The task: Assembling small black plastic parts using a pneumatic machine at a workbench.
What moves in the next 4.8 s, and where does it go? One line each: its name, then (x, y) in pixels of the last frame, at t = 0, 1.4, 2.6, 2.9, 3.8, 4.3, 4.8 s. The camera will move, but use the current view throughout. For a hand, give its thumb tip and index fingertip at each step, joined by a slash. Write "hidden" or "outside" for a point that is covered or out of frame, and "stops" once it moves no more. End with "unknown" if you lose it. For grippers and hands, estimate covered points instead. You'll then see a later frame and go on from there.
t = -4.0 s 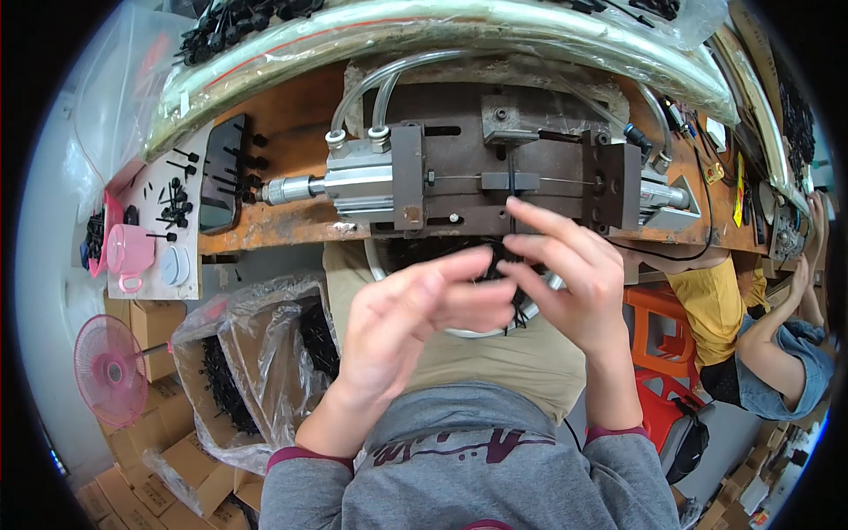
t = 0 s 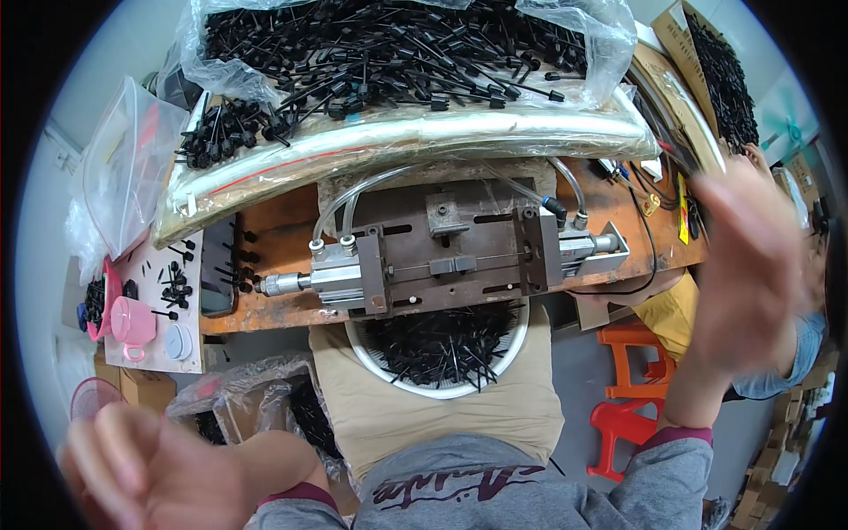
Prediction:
black plastic wand with cap: hidden hidden (464, 277) (476, 291) (450, 261) (401, 327) (474, 407)
black plastic wand with cap: hidden hidden (501, 282) (488, 288) (518, 304) (496, 303) (484, 308)
right hand: (711, 196)/(654, 141) (550, 73)/(541, 60) (488, 292)/(470, 263) (484, 306)/(459, 305) (512, 322)/(493, 311) (489, 316)/(470, 302) (476, 317)/(452, 322)

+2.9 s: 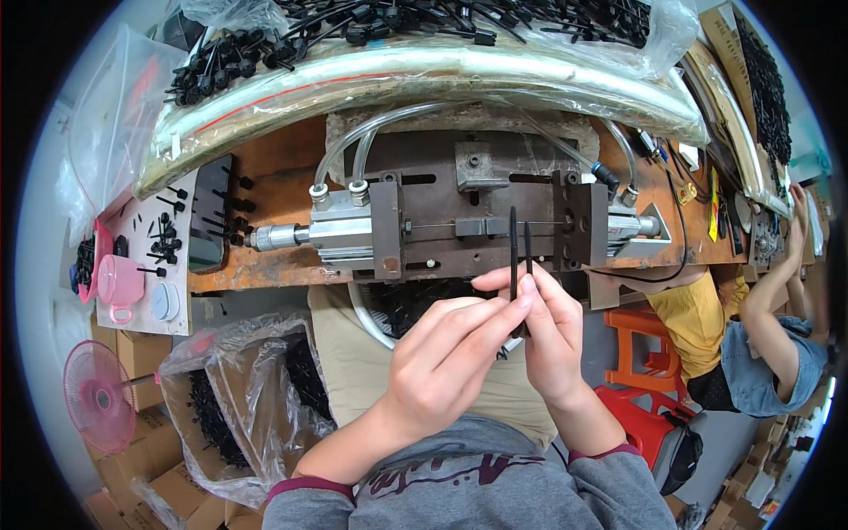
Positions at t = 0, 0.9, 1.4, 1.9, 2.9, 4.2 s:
black plastic wand with cap: (514, 262) (484, 221) (421, 299) (496, 398) (513, 332) (513, 332)
black plastic wand with cap: (529, 260) (560, 283) (535, 278) (518, 283) (482, 220) hidden
black plastic wand with cap: hidden hidden hidden hidden (569, 347) (482, 219)
left hand: (498, 336)/(517, 301) (478, 301)/(488, 273) (470, 336)/(457, 285) (496, 351)/(507, 323) (480, 292)/(480, 274) (481, 295)/(480, 270)
right hand: (522, 281)/(490, 275) (552, 304)/(530, 288) (526, 293)/(504, 273) (509, 292)/(478, 294) (620, 287)/(554, 293) (573, 308)/(548, 294)

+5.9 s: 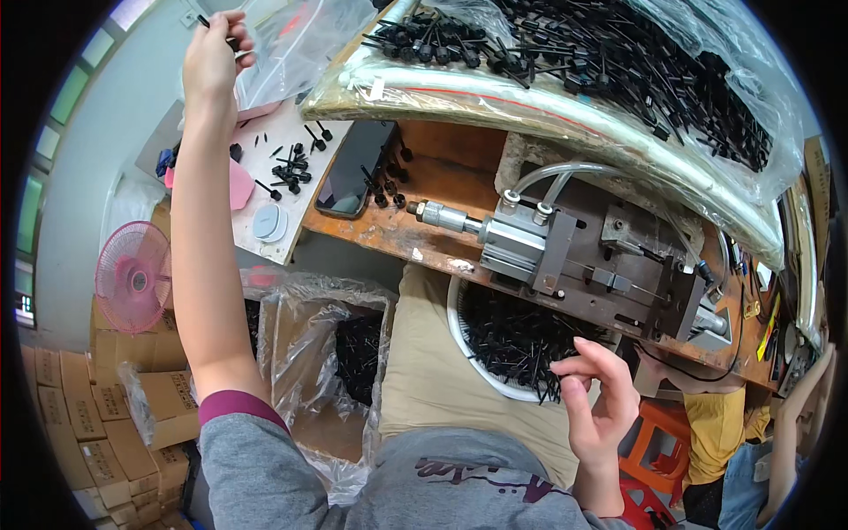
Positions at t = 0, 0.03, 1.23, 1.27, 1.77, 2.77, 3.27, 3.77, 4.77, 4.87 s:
black plastic wand with cap: hidden hidden hidden hidden hidden (665, 99) (710, 121) (695, 168) (625, 297) (614, 296)
left hand: (206, 20)/(233, 16) (221, 17)/(252, 14) (398, 155)/(387, 137) (395, 152)/(383, 133) (527, 296)/(551, 255) (554, 376)/(581, 352) (561, 377)/(592, 354) (561, 382)/(591, 350) (600, 359)/(624, 327) (592, 351)/(614, 328)
right hand: (563, 379)/(580, 342) (567, 381)/(586, 343) (574, 388)/(588, 356) (579, 387)/(593, 356) (720, 179)/(724, 162) (664, 106)/(661, 87) (706, 129)/(704, 116) (713, 145)/(722, 142) (679, 303)/(691, 281) (690, 297)/(714, 274)

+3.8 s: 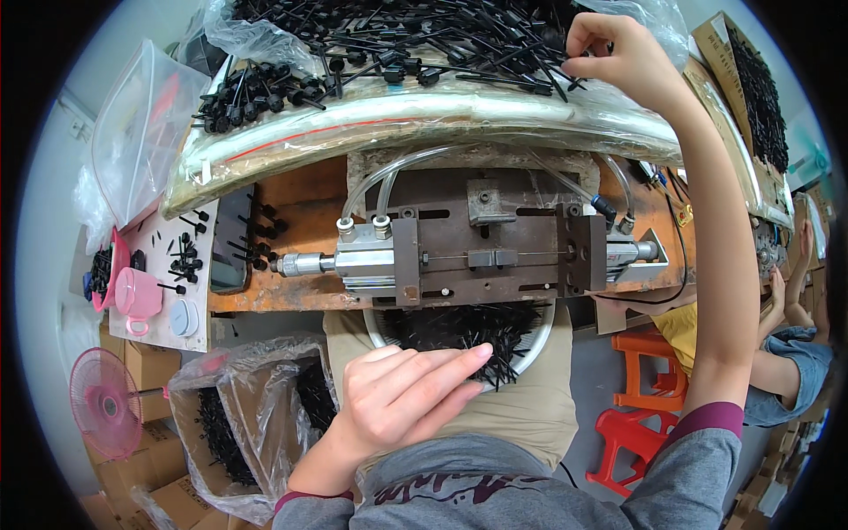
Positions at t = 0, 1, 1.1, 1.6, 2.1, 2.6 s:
black plastic wand with cap: (545, 102) (502, 275) (496, 276) (495, 251) (493, 251) hidden
black plastic wand with cap: hidden hidden (594, 209) (574, 236) (528, 283) (500, 283)
left hand: (471, 381)/(481, 344) (500, 347)/(507, 309) (496, 338)/(503, 310) (493, 318)/(497, 296) (489, 320)/(492, 299) (480, 396)/(488, 374)
right hand: (572, 68)/(583, 62) (572, 256)/(571, 230) (587, 242)/(604, 208) (558, 297)/(567, 259) (531, 345)/(533, 321) (511, 335)/(510, 314)

